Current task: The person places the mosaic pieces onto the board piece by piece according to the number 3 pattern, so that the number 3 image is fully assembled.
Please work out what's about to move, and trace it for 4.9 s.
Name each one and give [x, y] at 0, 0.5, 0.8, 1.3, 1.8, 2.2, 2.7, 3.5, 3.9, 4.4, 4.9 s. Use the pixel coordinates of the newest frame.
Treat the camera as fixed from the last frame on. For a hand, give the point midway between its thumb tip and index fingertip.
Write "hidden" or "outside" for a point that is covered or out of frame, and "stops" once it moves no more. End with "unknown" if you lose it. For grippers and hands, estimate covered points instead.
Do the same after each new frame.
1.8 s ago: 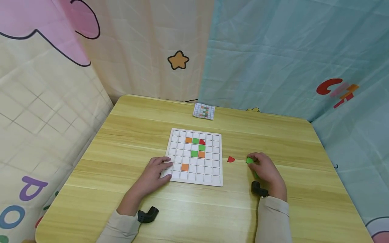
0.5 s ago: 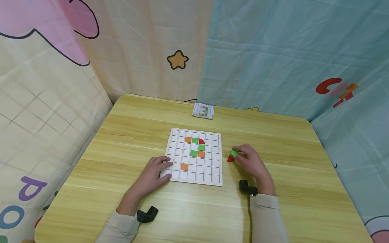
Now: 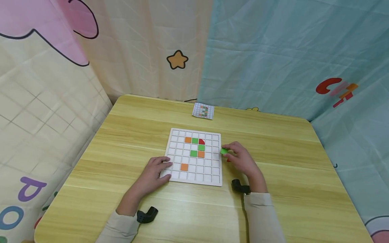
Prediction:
green square mosaic tile: [224, 152] [214, 153] [209, 155] [204, 158] [201, 160] stops
right hand: [222, 152] [211, 154] [206, 156] [200, 159] [198, 162] [197, 162] [198, 162] [209, 156] [220, 153] [228, 157] [228, 159]

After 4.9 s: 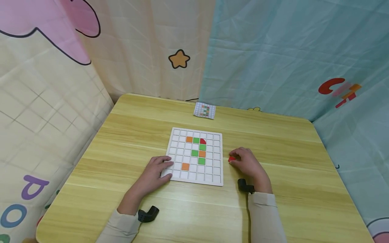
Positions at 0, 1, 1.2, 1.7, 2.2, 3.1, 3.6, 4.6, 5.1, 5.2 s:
red quarter-circle mosaic tile: [232, 159] [230, 156] [227, 156] [219, 158] [211, 162] [201, 168] stops
right hand: [229, 159] [228, 157] [225, 157] [216, 159] [207, 163] [198, 170] [198, 170] [223, 164] [252, 167] [255, 167]

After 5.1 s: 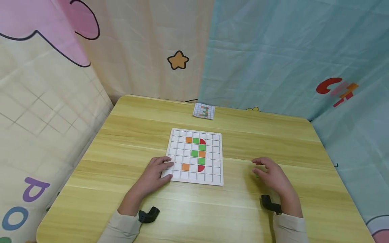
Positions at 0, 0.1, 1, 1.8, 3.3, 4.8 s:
green square mosaic tile: [259, 174] [259, 174] [259, 174] [258, 173] [228, 162] [193, 167]
right hand: [252, 166] [254, 167] [257, 174] [257, 173] [227, 163] [190, 169]

